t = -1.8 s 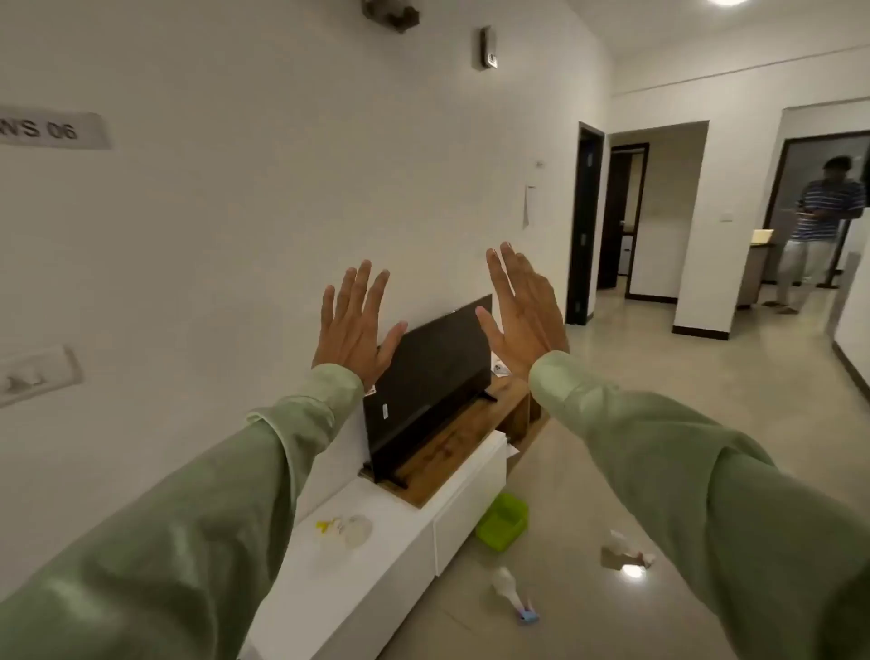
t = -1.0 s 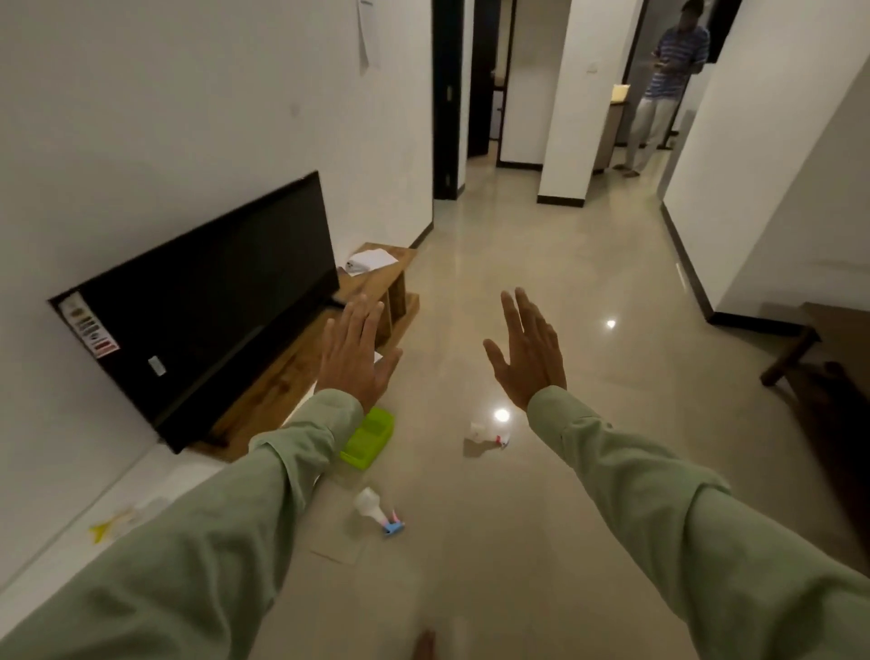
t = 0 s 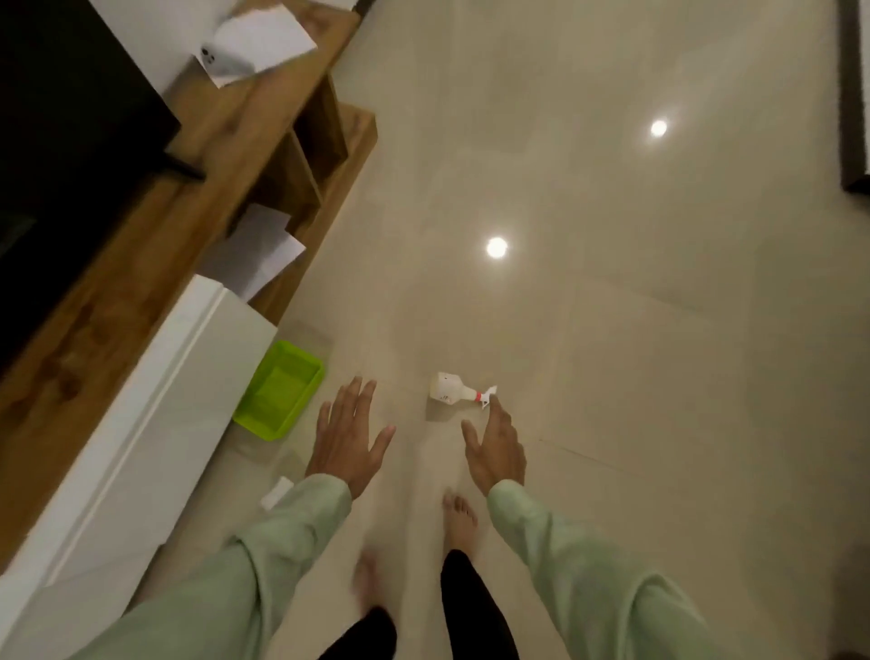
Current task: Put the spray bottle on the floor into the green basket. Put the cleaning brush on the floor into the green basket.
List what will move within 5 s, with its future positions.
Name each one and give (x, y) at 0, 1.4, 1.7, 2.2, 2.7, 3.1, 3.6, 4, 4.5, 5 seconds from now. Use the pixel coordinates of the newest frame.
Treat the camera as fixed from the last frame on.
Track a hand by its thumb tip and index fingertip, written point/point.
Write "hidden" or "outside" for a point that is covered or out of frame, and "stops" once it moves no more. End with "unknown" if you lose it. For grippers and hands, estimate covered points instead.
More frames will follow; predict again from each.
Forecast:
spray bottle with white trigger and red collar: (459, 391) (341, 356) (309, 355) (299, 360) (319, 374) (327, 377) stops
spray bottle with blue and pink trigger: (277, 494) (277, 494) (277, 494) (277, 494) (277, 494) (277, 494) (277, 494) (277, 494) (277, 494) (297, 491)
left hand: (390, 424)/(372, 381) (298, 403)/(278, 393) (282, 411)/(261, 403) (292, 403)/(270, 398) (298, 412)/(276, 407) (304, 411)/(282, 406) (301, 414)/(278, 411) (280, 461)/(254, 462) (272, 545)/(248, 550) (266, 555)/(243, 560)
right hand: (468, 422)/(492, 396) (324, 351)/(332, 344) (293, 355)/(302, 348) (288, 371)/(298, 354) (315, 385)/(311, 370) (323, 386)/(325, 375) (332, 393)/(337, 371) (321, 437)/(319, 414) (310, 512)/(269, 516) (294, 497)/(291, 499)

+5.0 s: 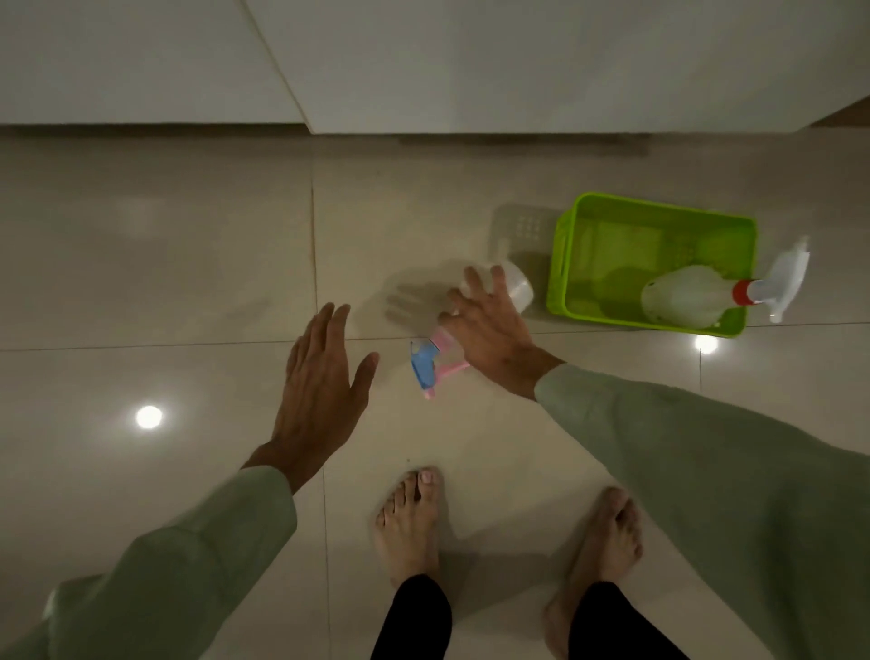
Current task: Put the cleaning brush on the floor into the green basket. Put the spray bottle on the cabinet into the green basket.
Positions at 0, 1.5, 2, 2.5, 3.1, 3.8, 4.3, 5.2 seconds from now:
spray bottle with blue and pink trigger: (469, 324) (611, 273) (611, 274) (613, 270) (622, 274) stops
left hand: (373, 354)/(342, 307) (585, 275)/(566, 218) (581, 278)/(560, 222) (579, 281)/(557, 223) (582, 289)/(557, 229) unknown
right hand: (467, 332)/(454, 323) (597, 272)/(623, 259) (612, 271)/(623, 263) (617, 263)/(628, 281) (603, 261)/(647, 265) outside unknown

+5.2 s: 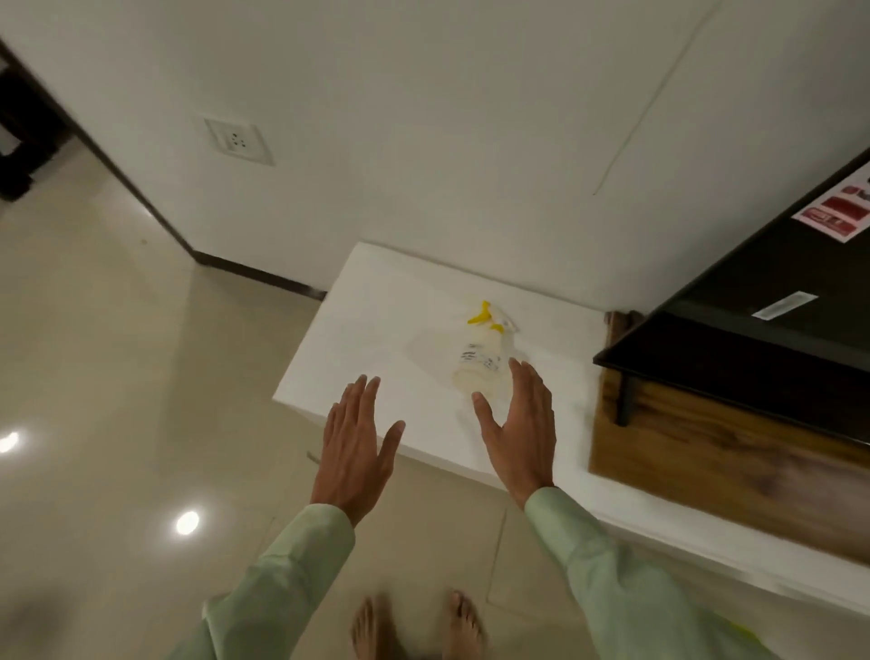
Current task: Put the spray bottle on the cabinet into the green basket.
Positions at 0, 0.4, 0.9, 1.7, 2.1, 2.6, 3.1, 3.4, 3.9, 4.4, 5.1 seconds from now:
spray bottle with blue and pink trigger: (678, 647) (678, 647) (678, 647) (678, 647) (678, 647) (678, 647) (678, 647) (678, 647) (690, 652) (692, 650) (713, 659)
spray bottle with yellow nozzle: (481, 354) (483, 353) (489, 369) outside outside (763, 654) (726, 633) (725, 634) (735, 646) stops
left hand: (397, 420)/(373, 377) (430, 345)/(419, 313) (440, 341)/(438, 312) (769, 649)/(768, 588) outside/(834, 646) (767, 650)/(761, 608) (726, 633)/(720, 598) (727, 640)/(716, 602) (719, 642)/(701, 633) (702, 647)/(703, 630) (715, 634)/(707, 614)
right hand: (480, 396)/(515, 363) (489, 323)/(511, 337) (481, 348)/(491, 349) outside outside outside/(772, 654) (728, 643)/(728, 633) (722, 640)/(729, 634) outside outside/(698, 658) outside

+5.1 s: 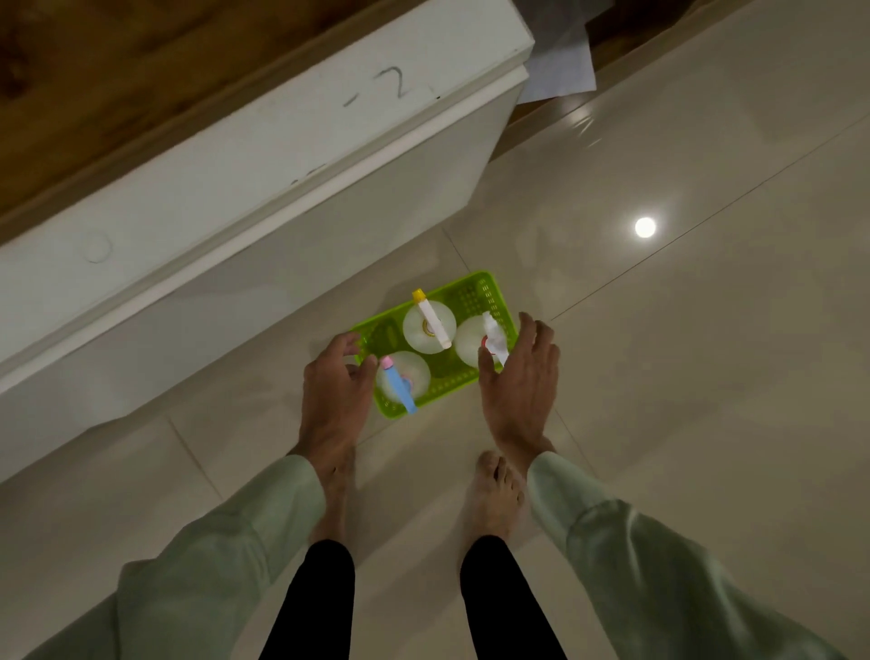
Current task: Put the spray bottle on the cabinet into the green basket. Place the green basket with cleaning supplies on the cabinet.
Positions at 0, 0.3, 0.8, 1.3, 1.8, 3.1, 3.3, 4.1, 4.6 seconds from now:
spray bottle with white trigger and red collar: (481, 340) (484, 340) (484, 340) (485, 341) outside stops
green plastic basket: (434, 344) (434, 344) (434, 344) (434, 344) (434, 344) (430, 369) (419, 405) hidden hidden
left hand: (372, 356)/(360, 336) (371, 359)/(365, 336) (361, 368)/(362, 339) (362, 371)/(364, 340) (358, 374)/(358, 344) (336, 405)/(339, 384) (290, 454)/(293, 428) unknown
right hand: (486, 349)/(518, 321) (497, 339)/(498, 327) (496, 341)/(499, 335) (496, 346)/(499, 339) (498, 325)/(521, 306) (522, 320)/(502, 314) (545, 312)/(519, 321) unknown

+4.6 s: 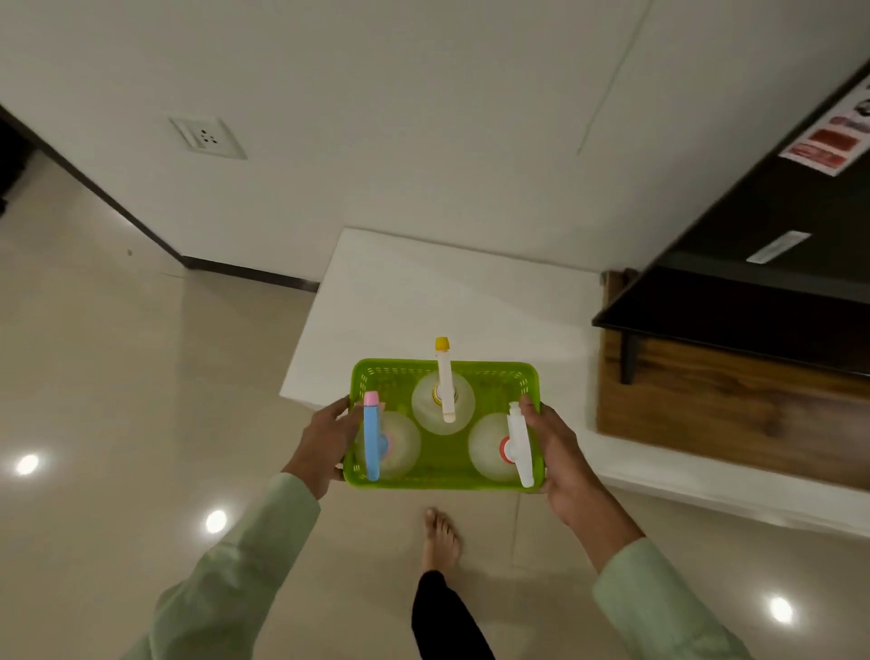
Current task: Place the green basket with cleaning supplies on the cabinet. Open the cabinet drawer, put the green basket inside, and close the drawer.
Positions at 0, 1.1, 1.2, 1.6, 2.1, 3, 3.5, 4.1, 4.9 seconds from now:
green plastic basket: (444, 425) (427, 365) stops
white cabinet drawer: (399, 428) (399, 428) (399, 428) (399, 428) (399, 428) (413, 446) (395, 483) (385, 524) (371, 562)
left hand: (370, 399)/(373, 398) (337, 344)/(347, 348) (328, 360)/(338, 363) (343, 430)/(351, 433) (355, 422)/(362, 428) (363, 438)/(379, 443) (389, 489)/(392, 457) (365, 519)/(382, 501) (370, 587)/(372, 559)
right hand: (521, 396)/(511, 403) (503, 367)/(495, 374) (509, 402)/(500, 405) (454, 462)/(443, 465) (480, 455)/(471, 451) (468, 463)/(456, 461) (431, 486)/(434, 465) (429, 532)/(424, 510) (392, 593)/(402, 561)

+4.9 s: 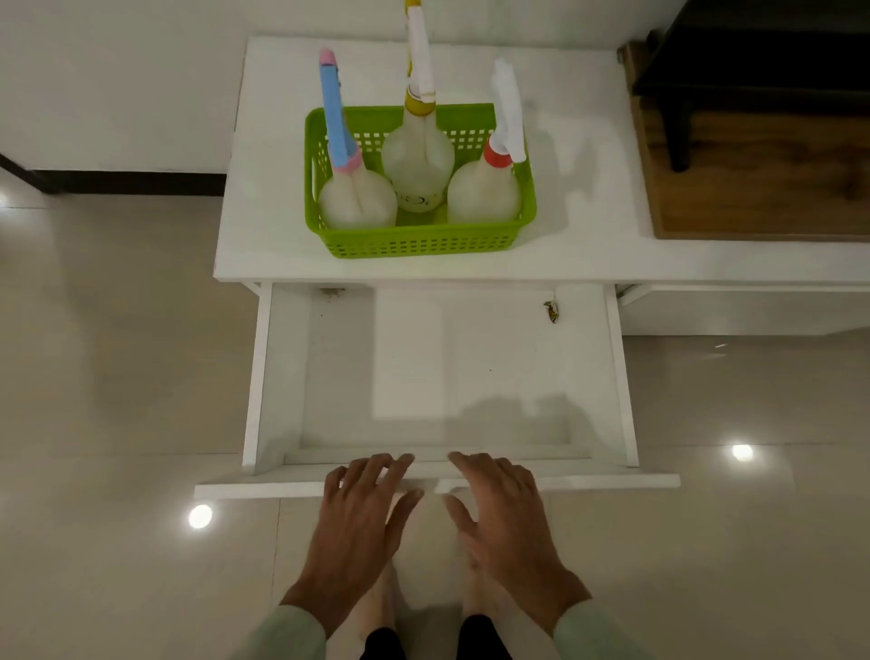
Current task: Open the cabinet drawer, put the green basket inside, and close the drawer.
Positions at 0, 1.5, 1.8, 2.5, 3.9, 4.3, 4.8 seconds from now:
spray bottle with white trigger and red collar: (489, 174) (489, 174) (489, 174) (489, 174) (489, 174) (483, 409) (482, 409)
green plastic basket: (420, 181) (434, 258) (446, 346) (447, 385) (439, 397) stops
left hand: (414, 494)/(407, 462) (305, 236)/(335, 231) (317, 332)/(343, 311) (359, 371)/(375, 361) (316, 439)/(330, 421) (376, 435)/(370, 413) (406, 404)/(382, 384)

